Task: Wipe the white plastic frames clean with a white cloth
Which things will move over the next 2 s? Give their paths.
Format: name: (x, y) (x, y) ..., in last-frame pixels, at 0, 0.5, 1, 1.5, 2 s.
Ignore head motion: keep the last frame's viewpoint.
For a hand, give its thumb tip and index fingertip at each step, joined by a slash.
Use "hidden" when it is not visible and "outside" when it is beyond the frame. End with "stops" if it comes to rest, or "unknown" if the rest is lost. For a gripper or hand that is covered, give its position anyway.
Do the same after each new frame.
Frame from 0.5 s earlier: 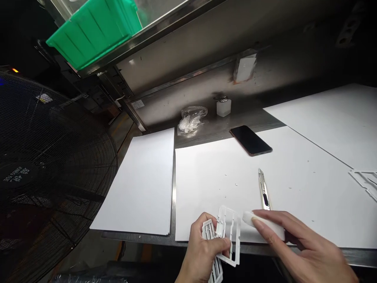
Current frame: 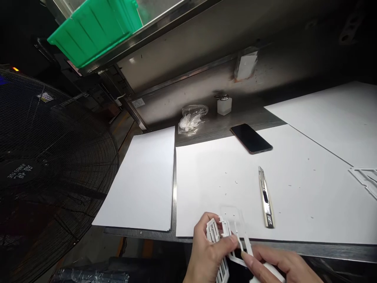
bunch of white plastic frames: (226, 244) (226, 256) (227, 257) (225, 258) (228, 264)
folded white cloth: (256, 223) (250, 227) (242, 234) (247, 239) (234, 235)
left hand: (235, 231)/(223, 224) (221, 233)/(244, 242) (223, 231)/(237, 242) (218, 232)/(232, 236) (222, 236)/(225, 238)

